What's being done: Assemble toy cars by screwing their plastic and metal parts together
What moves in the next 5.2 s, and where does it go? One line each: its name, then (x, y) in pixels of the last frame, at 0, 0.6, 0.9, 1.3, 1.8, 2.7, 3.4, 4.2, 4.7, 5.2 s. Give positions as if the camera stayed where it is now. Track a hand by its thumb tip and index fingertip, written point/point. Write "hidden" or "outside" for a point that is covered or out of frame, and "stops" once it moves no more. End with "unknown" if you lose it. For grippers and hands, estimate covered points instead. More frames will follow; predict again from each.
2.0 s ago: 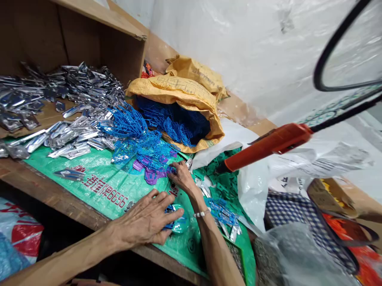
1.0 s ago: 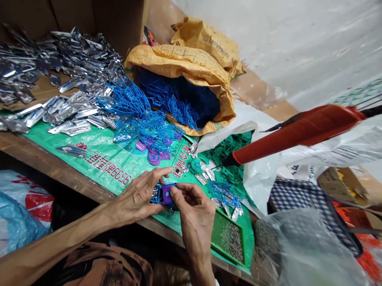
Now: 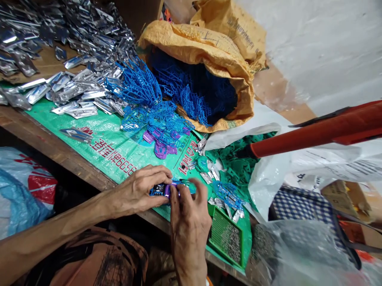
left hand: (166, 194)/(172, 187) (168, 195)/(173, 186) (167, 195)/(172, 185) (165, 194)/(171, 184) (166, 196)/(173, 181) (165, 198)/(175, 182) (167, 200)/(177, 181) (167, 196)/(175, 185) (164, 194)/(173, 187) (163, 195)/(171, 186)
right hand: (174, 190)/(171, 189) (173, 198)/(172, 188) (170, 197)/(171, 181) (170, 198)/(171, 184) (173, 200)/(174, 187) (174, 202)/(172, 186) (174, 203)/(171, 186) (171, 202)/(169, 185) stops

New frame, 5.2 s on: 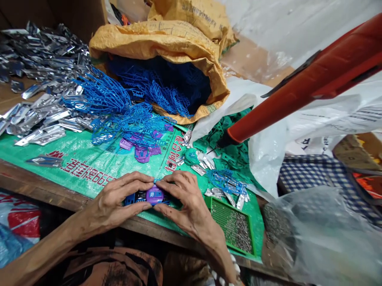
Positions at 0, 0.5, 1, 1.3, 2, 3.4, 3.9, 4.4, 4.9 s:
teal and blue toy car body: (149, 197) (156, 196) (170, 194) (171, 196) (171, 198) hidden hidden (189, 208) (188, 208)
orange electric screwdriver: (307, 83) (307, 83) (307, 83) (307, 83) (282, 88) outside outside outside outside
left hand: (147, 200)/(154, 189) (149, 200)/(159, 194) (164, 197)/(167, 199) (164, 195)/(178, 180) (171, 208)/(177, 183) unknown
right hand: (154, 204)/(153, 185) (153, 202)/(154, 186) (182, 192)/(178, 181) (181, 193)/(178, 180) (250, 101)/(260, 95) (282, 209)/(283, 216) (284, 206)/(276, 211) (291, 203)/(299, 197) (283, 186)/(299, 160)

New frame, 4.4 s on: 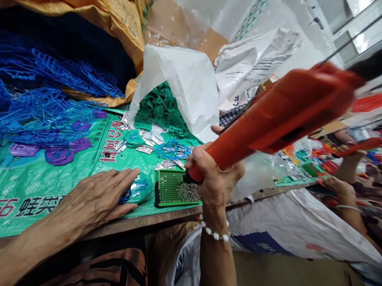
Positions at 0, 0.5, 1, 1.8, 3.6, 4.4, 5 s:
orange electric screwdriver: (272, 121) (241, 81) (239, 83) hidden (266, 124) (198, 89) (189, 90)
right hand: (194, 145)/(206, 138) (158, 127)/(184, 101) (154, 135)/(180, 106) (136, 140)/(151, 148) (194, 148)/(214, 132) (147, 116)/(175, 88) (145, 116)/(172, 94)

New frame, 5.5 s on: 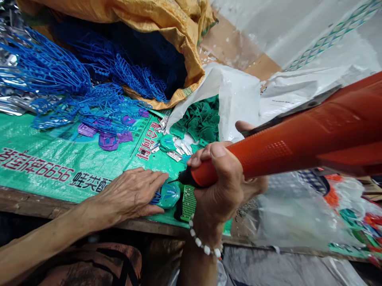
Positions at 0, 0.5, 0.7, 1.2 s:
orange electric screwdriver: (295, 140) (296, 132) (314, 145) (311, 128)
right hand: (215, 141)/(243, 123) (215, 138)/(240, 123) (229, 142)/(258, 124) (214, 139)/(240, 125)

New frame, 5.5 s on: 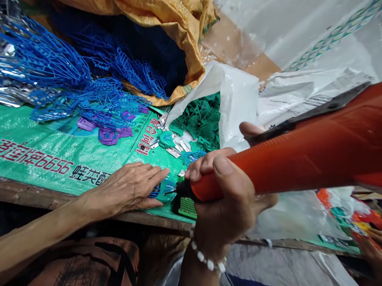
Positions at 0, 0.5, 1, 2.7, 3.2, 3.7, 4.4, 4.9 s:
orange electric screwdriver: (298, 155) (290, 159) (283, 159) (331, 160) (342, 176) (335, 175) (321, 171) (335, 174)
left hand: (160, 201)/(168, 174) (161, 202)/(168, 174) (158, 202)/(167, 173) (160, 198)/(167, 174) (150, 184)/(169, 173) (147, 184)/(160, 179) (149, 185)/(153, 184) (145, 189)/(157, 186)
right hand: (212, 150)/(246, 124) (212, 154)/(250, 129) (207, 153)/(234, 130) (218, 160)/(235, 145) (244, 166)/(262, 159) (242, 165)/(261, 160) (239, 165)/(264, 158) (253, 163)/(283, 150)

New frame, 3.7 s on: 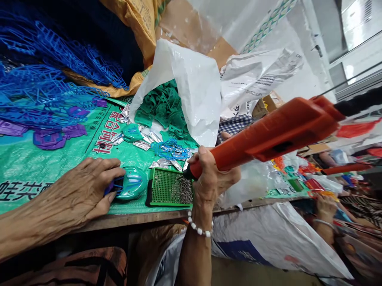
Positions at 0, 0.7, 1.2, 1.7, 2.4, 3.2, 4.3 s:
teal and blue toy car body: (127, 184) (126, 183) (122, 185) (119, 185) stops
orange electric screwdriver: (269, 137) (260, 136) (263, 135) hidden hidden hidden hidden
left hand: (111, 184)/(125, 176) (113, 184)/(118, 183) (106, 190)/(119, 184) (114, 196)/(121, 163) (112, 198)/(119, 167) (117, 195)/(124, 173) (115, 195)/(123, 173)
right hand: (200, 144)/(218, 136) (198, 145)/(221, 134) (204, 139)/(229, 122) unknown

